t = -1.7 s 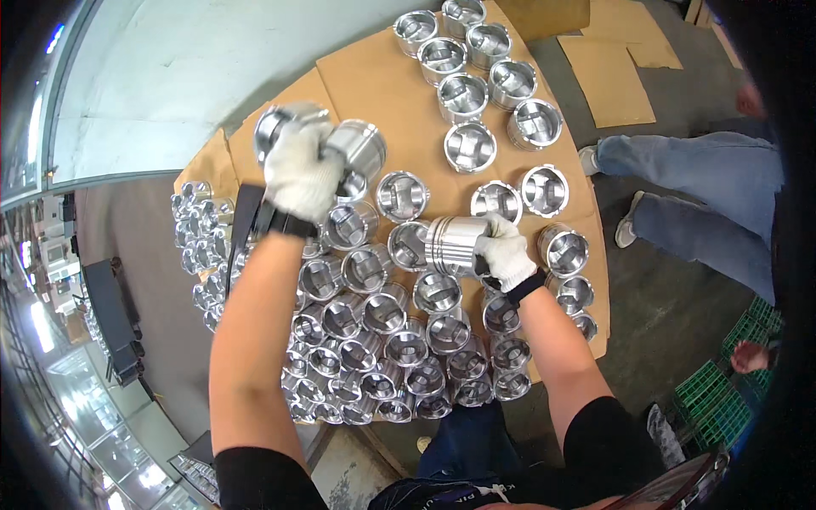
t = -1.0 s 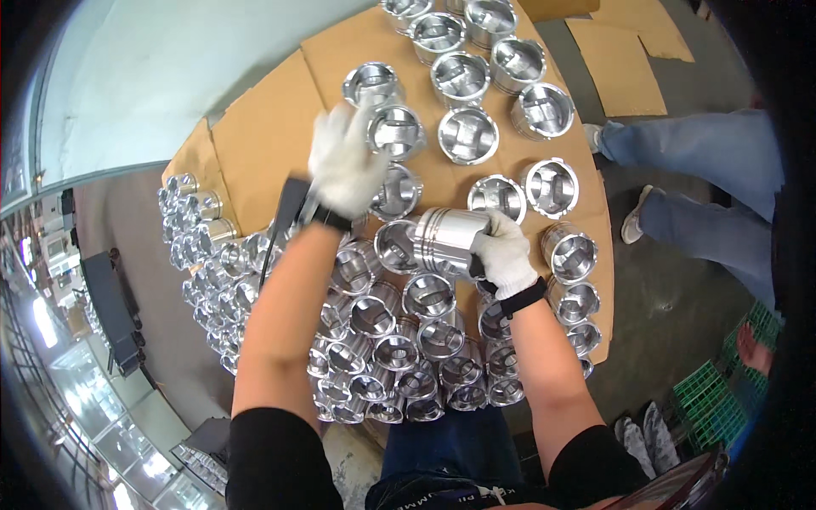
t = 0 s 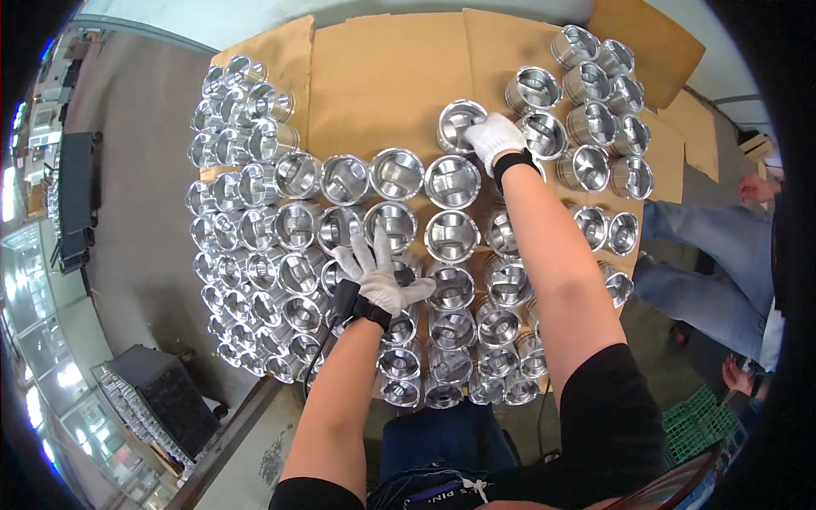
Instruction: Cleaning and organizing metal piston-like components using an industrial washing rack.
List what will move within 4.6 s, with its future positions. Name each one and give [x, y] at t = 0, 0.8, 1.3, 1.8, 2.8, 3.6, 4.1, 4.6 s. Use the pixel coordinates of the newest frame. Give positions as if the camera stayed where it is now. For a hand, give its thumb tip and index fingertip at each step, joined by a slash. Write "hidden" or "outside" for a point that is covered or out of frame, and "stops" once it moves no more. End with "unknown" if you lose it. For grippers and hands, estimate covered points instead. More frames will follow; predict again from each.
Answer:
left hand: [431, 288]/[374, 229] [441, 399]/[419, 357] [334, 419]/[325, 405] [362, 466]/[363, 444] outside [399, 505]/[404, 500] [406, 497]/[415, 484] outside
right hand: [470, 133]/[482, 130] [479, 449]/[483, 442] [427, 471]/[430, 466] [382, 507]/[386, 497] outside outside outside outside

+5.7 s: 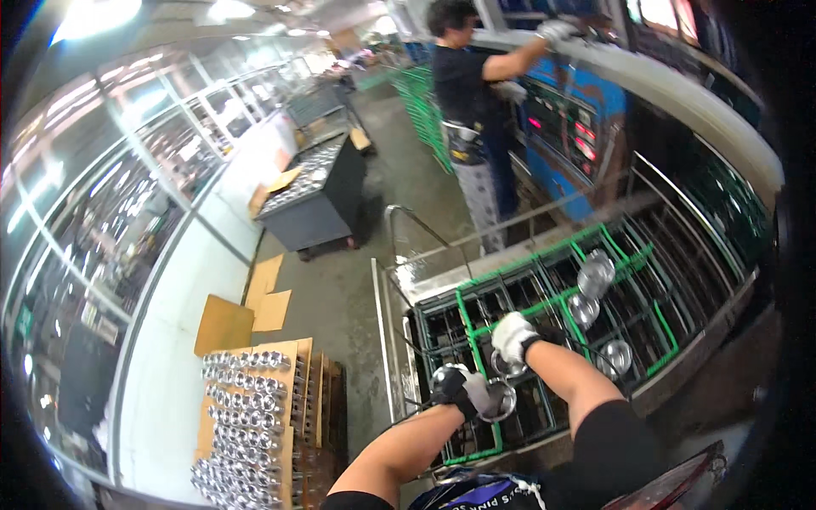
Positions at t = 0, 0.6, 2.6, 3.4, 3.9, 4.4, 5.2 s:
shiny metal piston: [449, 380] [458, 374] outside outside outside outside [178, 472]
shiny metal piston: [497, 400] [502, 390] outside outside outside outside [194, 471]
shiny metal piston: [507, 361] [562, 292] hidden [215, 458] [210, 455] [198, 438] [211, 435]
shiny metal piston: [595, 273] [595, 263] hidden [198, 441] [198, 440] [191, 425] [207, 428]
left hand: [498, 393]/[477, 390] [488, 367]/[488, 375] outside outside outside outside [189, 475]/[186, 469]
right hand: [508, 351]/[510, 345] [576, 273]/[584, 274] [167, 421]/[172, 424] [219, 444]/[216, 440] [216, 443]/[215, 442] [206, 428]/[205, 430] [213, 432]/[211, 431]

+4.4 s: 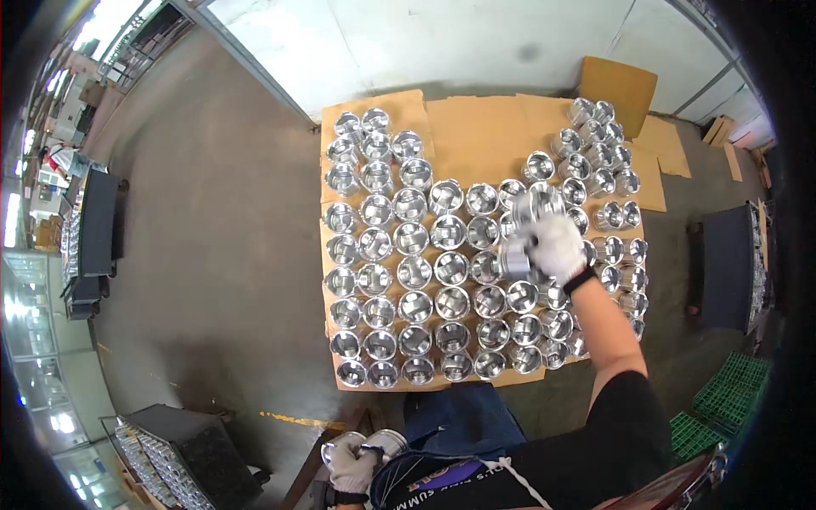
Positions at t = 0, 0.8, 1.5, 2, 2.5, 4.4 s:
shiny metal piston: [340, 450] [371, 181] [438, 134] [447, 138] stops
shiny metal piston: [385, 446] [405, 229] [444, 172] [454, 165] stops
shiny metal piston: [518, 259] [485, 168] stops
shiny metal piston: [538, 210] [487, 138] stops
left hand: [375, 446]/[367, 445] [384, 222]/[394, 195] [446, 162]/[451, 154] [490, 291]/[496, 261] [411, 423]/[401, 411] outside
right hand: [534, 243]/[527, 238] [481, 147]/[479, 137] [469, 153]/[472, 139] [468, 159]/[466, 150] [461, 393]/[462, 387] outside

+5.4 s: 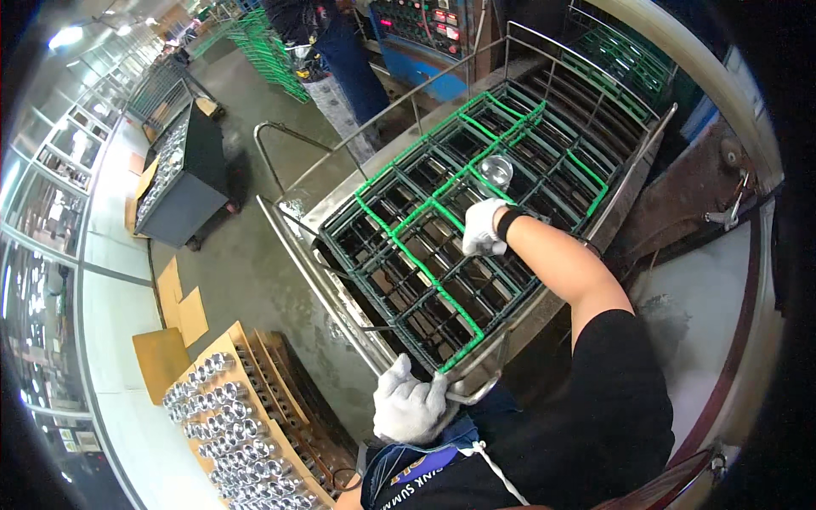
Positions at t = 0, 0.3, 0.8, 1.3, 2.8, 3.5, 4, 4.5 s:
shiny metal piston: [485, 242] [487, 232] [487, 232] [489, 231] [200, 419] [205, 427] [199, 453] [214, 457]
shiny metal piston: [495, 173] [494, 167] [506, 172] [488, 186] [158, 400] [185, 428] [180, 456] [196, 463]
left hand: [449, 389]/[440, 379] [446, 384]/[439, 382] [438, 379]/[442, 375] [447, 376]/[447, 368] [305, 505]/outside [266, 488]/[274, 509] [270, 480]/[279, 503] [270, 482]/[279, 504]
right hand: [481, 246]/[486, 241] [484, 173]/[489, 172] [504, 186]/[505, 181] [489, 230]/[492, 202] [189, 417]/[170, 400] [199, 427]/[195, 427] [191, 453]/[189, 453] [203, 458]/[205, 459]

